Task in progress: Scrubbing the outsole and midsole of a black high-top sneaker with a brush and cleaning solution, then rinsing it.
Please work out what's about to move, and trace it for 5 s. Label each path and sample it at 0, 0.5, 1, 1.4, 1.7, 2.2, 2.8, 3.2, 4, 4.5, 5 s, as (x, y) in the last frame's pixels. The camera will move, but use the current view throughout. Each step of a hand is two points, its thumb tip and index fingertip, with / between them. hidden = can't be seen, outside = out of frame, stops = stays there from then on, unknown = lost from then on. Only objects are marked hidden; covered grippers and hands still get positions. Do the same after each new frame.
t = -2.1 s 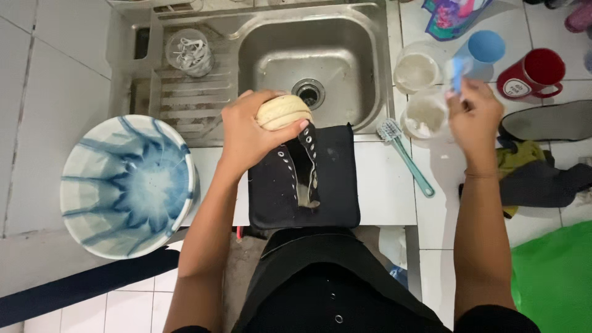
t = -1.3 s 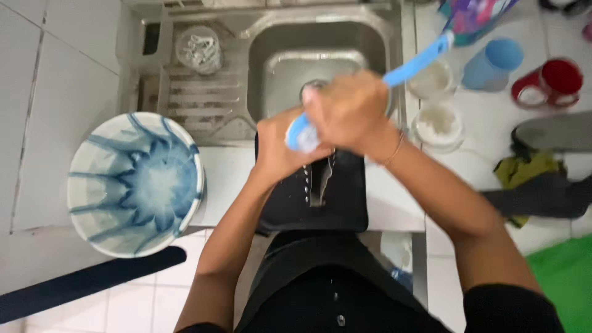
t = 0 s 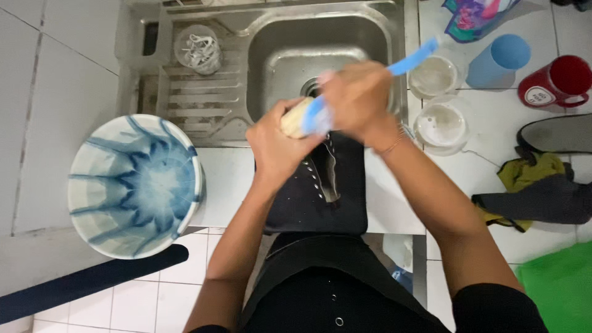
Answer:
black high-top sneaker: (313, 159) (301, 155) (300, 170) (292, 171) (297, 176) (285, 177) (280, 191) (277, 185) (273, 195) (271, 195) (269, 197)
blue long-handled scrub brush: (365, 83) (350, 97) (333, 102) (334, 129) (325, 117) (340, 131) (301, 141) (354, 144) (316, 139) (304, 143) (308, 142)
left hand: (323, 130)/(306, 102) (309, 139)/(290, 114) (303, 158)/(288, 130) (289, 168)/(274, 135) (290, 162)/(269, 135) (271, 185)/(253, 156) (265, 200)/(251, 169) (249, 206)/(233, 185) (244, 217)/(227, 198) stops
right hand: (320, 74)/(337, 103) (318, 86)/(335, 111) (283, 101)/(312, 124) (299, 111)/(317, 136) (278, 114)/(301, 135) (310, 123)/(324, 142) (262, 142)/(283, 157) (319, 132)/(330, 149) (283, 141)/(294, 156) (272, 152)/(294, 161) (273, 162)/(292, 166)

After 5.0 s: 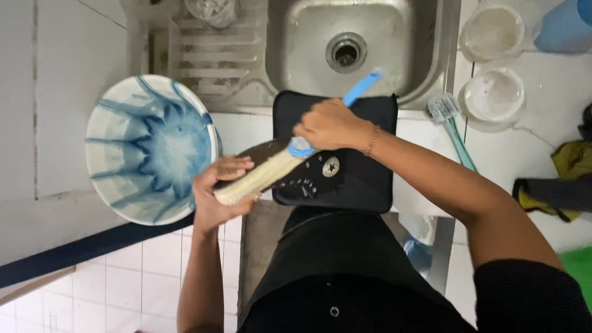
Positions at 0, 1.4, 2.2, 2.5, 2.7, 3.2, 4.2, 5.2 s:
black high-top sneaker: (290, 175) (288, 165) (283, 163) (283, 163) (283, 162) (283, 162) (277, 155) (347, 118)
blue long-handled scrub brush: (335, 112) (379, 99) (372, 87) (369, 89) (351, 96) (361, 87) (315, 94) (460, 118)
left hand: (263, 196)/(246, 175) (250, 196)/(226, 179) (238, 192)/(213, 176) (239, 192)/(214, 175) (238, 191)/(214, 176) (239, 189)/(215, 174) (261, 165)/(237, 143) (376, 141)/(361, 58)
right hand: (295, 133)/(315, 138) (344, 98)/(352, 112) (334, 95)/(347, 102) (332, 97)/(346, 105) (315, 106)/(328, 115) (328, 101)/(340, 110) (278, 91)/(299, 113) (397, 76)/(408, 114)

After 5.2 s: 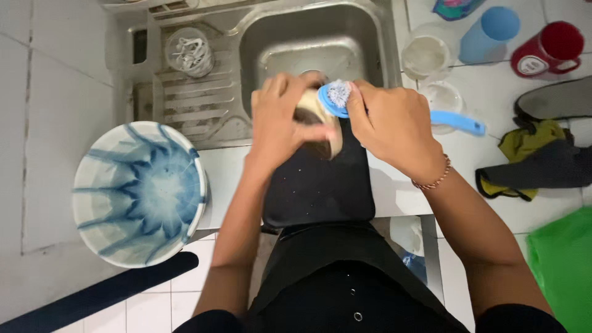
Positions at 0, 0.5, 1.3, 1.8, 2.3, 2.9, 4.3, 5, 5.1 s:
black high-top sneaker: (316, 125) (307, 131) (309, 108) (298, 137) (290, 150) (275, 168) (275, 170) (269, 166) (269, 170)
blue long-handled scrub brush: (402, 111) (405, 96) (392, 81) (388, 127) (357, 134) (332, 138) (355, 156) (325, 168) (327, 162)
left hand: (343, 139)/(320, 78) (341, 152)/(317, 114) (351, 164)/(327, 135) (314, 153)/(288, 126) (302, 169)/(279, 148) (291, 195)/(268, 177) (268, 212)/(249, 203) stops
right hand: (349, 86)/(364, 115) (351, 109)/(357, 114) (316, 122)/(339, 134) (351, 130)/(357, 140) (324, 132)/(329, 148) (295, 147)/(310, 160) (325, 142)/(339, 163) (278, 170)/(295, 185) (285, 161)/(302, 177)

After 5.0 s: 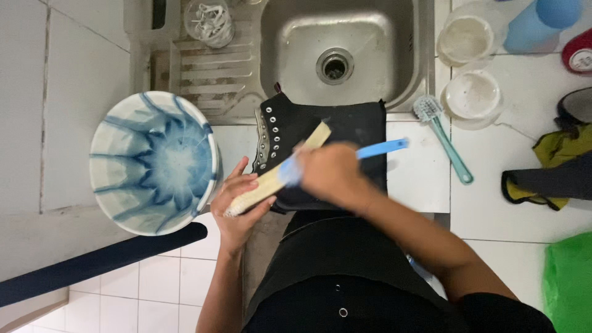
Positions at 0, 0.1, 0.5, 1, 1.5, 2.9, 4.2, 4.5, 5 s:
black high-top sneaker: (285, 151) (284, 155) (282, 151) (284, 152) (283, 147) (282, 144) (285, 141) (284, 129) (309, 98)
blue long-handled scrub brush: (342, 157) (346, 151) (365, 134) (341, 145) (384, 117) (339, 165) (352, 132) (348, 133) (375, 128)
left hand: (279, 198)/(259, 185) (280, 196)/(261, 184) (279, 202)/(261, 189) (282, 202)/(267, 190) (267, 198)/(248, 185) (283, 186)/(259, 174) (276, 185)/(262, 170) (296, 163)/(266, 147) (272, 58)/(271, 48)
right hand: (294, 155)/(310, 172) (302, 146)/(318, 164) (326, 137)/(338, 150) (292, 154)/(311, 171) (349, 102)/(357, 126) (295, 153)/(310, 171) (306, 141)/(324, 152) (300, 132)/(324, 154) (341, 115)/(346, 138)

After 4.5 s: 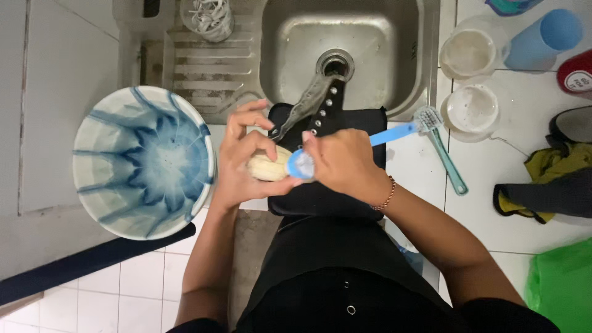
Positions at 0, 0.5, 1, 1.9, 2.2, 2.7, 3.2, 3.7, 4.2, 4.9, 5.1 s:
black high-top sneaker: (292, 142) (320, 111) (321, 115) (327, 123) (319, 138) (322, 132) (319, 143) (304, 157) (294, 173) (293, 186) (292, 181)
blue long-handled scrub brush: (352, 145) (382, 143) (412, 55) (400, 48) (386, 76) (378, 60) (350, 68) (330, 104) (346, 128) (352, 136) (369, 131)
left hand: (303, 178)/(273, 160) (286, 69)/(283, 55) (302, 53)/(307, 47) (302, 61)/(309, 57) (297, 63)/(314, 57) (278, 71)/(300, 67) (281, 93)/(297, 79) (270, 140)/(262, 120) (241, 176)/(229, 162) (251, 202)/(235, 190) (240, 196)/(226, 186)
right hand: (304, 142)/(327, 164) (349, 128)/(351, 150) (339, 47)/(355, 72) (340, 38)/(356, 69) (323, 89)/(337, 101) (325, 60)/(330, 75) (297, 69)/(308, 86) (290, 103)/(302, 118) (312, 128)/(323, 145) (316, 148)/(326, 156) (333, 135)/(344, 147)

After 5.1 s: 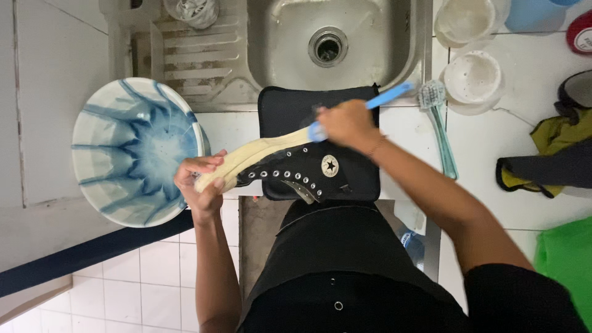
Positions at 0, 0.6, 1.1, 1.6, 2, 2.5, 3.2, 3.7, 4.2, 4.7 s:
black high-top sneaker: (278, 164) (273, 158) (285, 131) (265, 96) (282, 105) (295, 79) (308, 85) (310, 69) (293, 77) (297, 83)
blue long-handled scrub brush: (359, 109) (401, 159) (370, 135) (335, 116) (353, 129) (519, 95) (501, 125) (329, 127) (326, 161) (345, 138)
left hand: (225, 181)/(212, 171) (239, 187)/(225, 178) (261, 199)/(226, 185) (191, 94)/(190, 43) (235, 76)/(239, 56) (235, 43)/(243, 31) (248, 38)/(264, 32) (250, 52)/(258, 41) (233, 64)/(237, 46) (237, 73)/(250, 52)
right hand: (321, 116)/(334, 127) (347, 143)/(362, 166) (352, 94)/(356, 106) (289, 83)/(286, 55) (319, 89)/(319, 84) (478, 78)/(488, 74) (481, 83)/(508, 50) (288, 102)/(280, 66) (290, 139)/(291, 111) (286, 127)/(275, 91)

